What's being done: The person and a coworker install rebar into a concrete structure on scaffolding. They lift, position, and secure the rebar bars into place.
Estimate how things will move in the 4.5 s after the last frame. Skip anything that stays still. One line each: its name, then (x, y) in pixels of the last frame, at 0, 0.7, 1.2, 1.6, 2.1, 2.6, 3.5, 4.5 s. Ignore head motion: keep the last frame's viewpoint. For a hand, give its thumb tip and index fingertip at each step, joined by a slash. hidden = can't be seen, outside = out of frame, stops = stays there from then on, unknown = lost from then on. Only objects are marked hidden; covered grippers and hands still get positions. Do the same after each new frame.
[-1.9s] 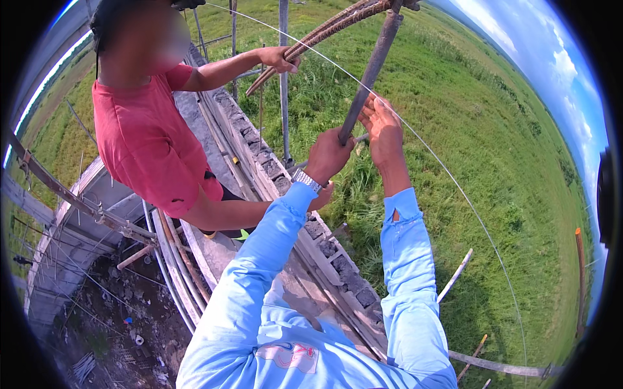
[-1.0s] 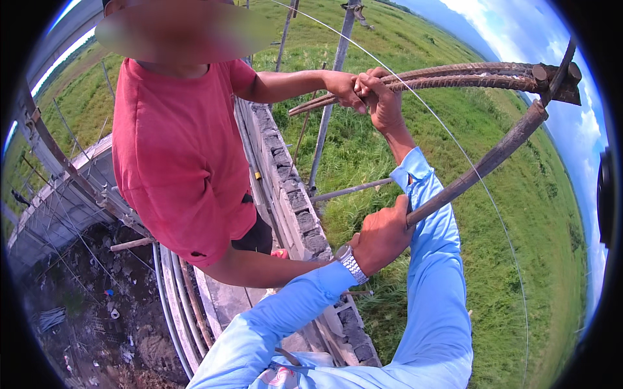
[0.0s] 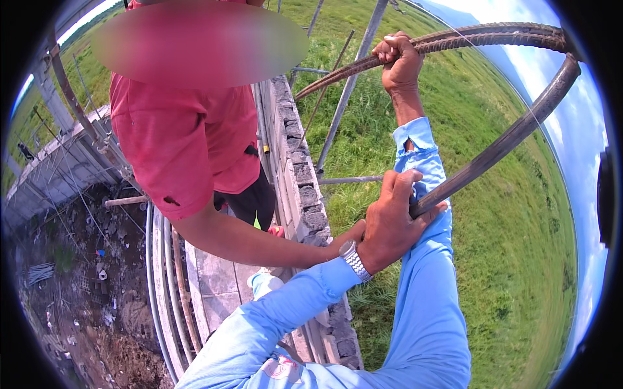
rebar bending tool with ribbed handle: (438, 42) (437, 43) (427, 43) (423, 37) (440, 39) (421, 52) (395, 53) (397, 55)
steel pipe with wrapped grip: (501, 148) (449, 66) stops
left hand: (437, 209)/(419, 176) (370, 184)/(357, 160) (328, 249)/(325, 249) (334, 212)/(338, 224) (361, 220)/(360, 231) (374, 255)/(374, 254) (364, 179)/(357, 184) (335, 87)/(332, 102)
right hand: (389, 37)/(398, 53) (388, 41)/(395, 53) (390, 39)/(393, 46) (390, 29)/(398, 44) (396, 38)/(404, 51) (396, 44)/(407, 55) (363, 50)/(375, 62) (359, 52)/(366, 55)

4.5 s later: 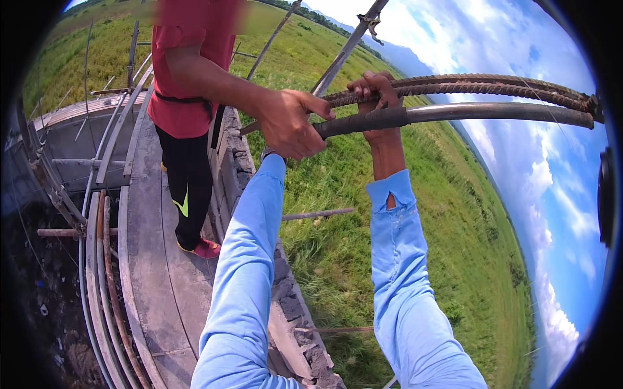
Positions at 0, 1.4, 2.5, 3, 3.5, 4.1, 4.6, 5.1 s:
rebar bending tool with ribbed handle: (414, 87) (489, 104) (475, 83) (473, 80) (443, 87) (445, 85) stops
left hand: (324, 114)/(322, 132) (298, 147)/(314, 127) (320, 117)/(319, 110) (333, 104)/(328, 95) (342, 77)/(334, 72) (325, 89)/(317, 86) (314, 118)/(308, 118) (313, 117)/(305, 120)

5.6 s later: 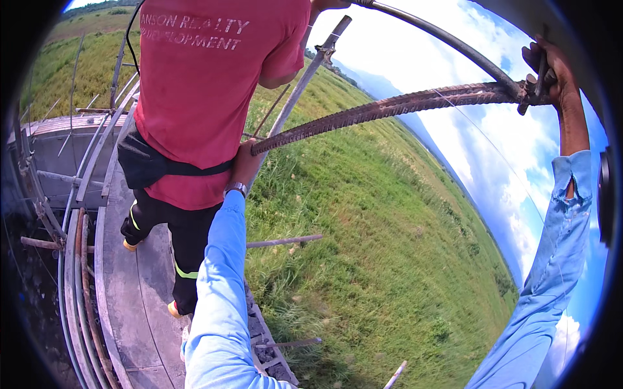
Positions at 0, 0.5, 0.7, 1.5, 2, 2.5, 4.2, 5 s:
rebar bending tool with ribbed handle: (380, 109) (379, 113) (377, 107) (371, 115) (382, 112) (389, 107) (382, 143) (370, 143)
left hand: (264, 149)/(256, 152) (262, 156)/(256, 157) (257, 154)/(251, 153) (259, 161)/(252, 160) (261, 158)/(255, 157) (259, 154)/(252, 154) (258, 145)/(254, 142) (248, 153)/(244, 150)
right hand: (533, 35)/(529, 40) (530, 30)/(524, 33) (528, 31)/(523, 35) (526, 32)/(522, 38) (527, 28)/(523, 34) (529, 31)/(526, 36) (399, 112)/(412, 106) (398, 112)/(398, 108)

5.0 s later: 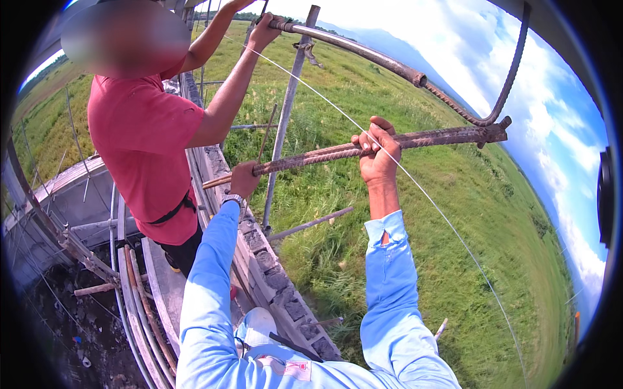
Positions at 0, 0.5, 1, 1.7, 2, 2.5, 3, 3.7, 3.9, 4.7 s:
rebar bending tool with ribbed handle: (360, 149) (377, 226) (347, 263) (287, 301) (289, 316) (287, 364) (237, 327) (219, 279) (232, 258) (266, 223)
left hand: (259, 173)/(255, 172) (299, 278)/(291, 268) (311, 321)/(297, 313) (271, 359)/(261, 355) (280, 359)/(272, 353) (289, 387)/(282, 383) (234, 357)/(227, 357) (201, 315)/(196, 312) (206, 296)/(203, 292) (224, 276)/(225, 268)
right hand: (374, 125)/(374, 119) (397, 198)/(396, 189) (332, 271)/(331, 263) (521, 143)/(500, 124) (519, 28)/(485, 18) unknown

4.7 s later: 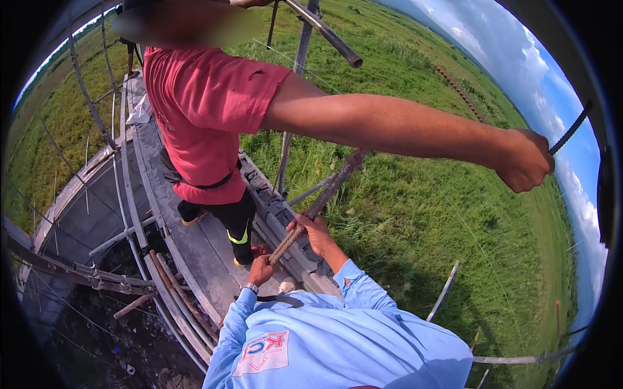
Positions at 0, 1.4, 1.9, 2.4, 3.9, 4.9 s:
rebar bending tool with ribbed handle: (311, 214) (323, 216) (302, 262) (294, 256) (305, 152) (329, 121)
left hand: (279, 269)/(275, 259) (288, 264)/(284, 257) (275, 301)/(273, 292) (271, 301)/(266, 297) (284, 215)/(277, 215) (293, 172)/(288, 167)
right hand: (299, 215)/(297, 220) (307, 219)/(310, 219) (295, 257)/(295, 259) (284, 257)/(284, 259) (293, 155)/(296, 157) (313, 117)/(313, 121)

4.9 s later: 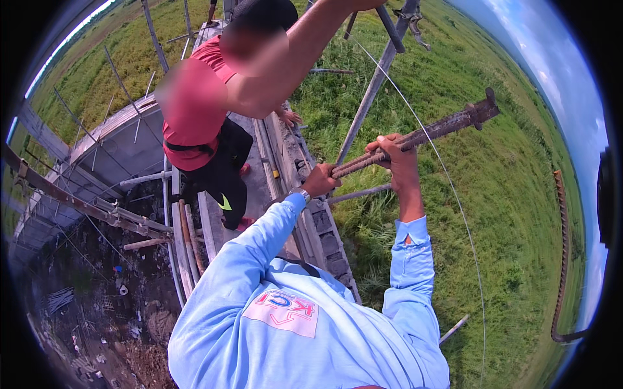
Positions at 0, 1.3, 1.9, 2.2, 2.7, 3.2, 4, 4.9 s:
rebar bending tool with ribbed handle: (399, 145) (359, 86) (344, 72) (349, 63) (341, 57) (327, 64) (311, 106) (322, 128)
left hand: (342, 184)/(338, 176) (310, 110)/(310, 102) (295, 93)/(293, 82) (288, 79)/(286, 68) (294, 75)/(287, 67) (308, 76)/(304, 67) (305, 116)/(307, 106) (294, 219)/(292, 215)
right hand: (381, 138)/(381, 142) (374, 79)/(376, 78) (357, 66)/(358, 65) (363, 62)/(364, 60) (344, 58)/(344, 57) (326, 67)/(327, 65) (381, 190)/(375, 194) (383, 216)/(378, 216)

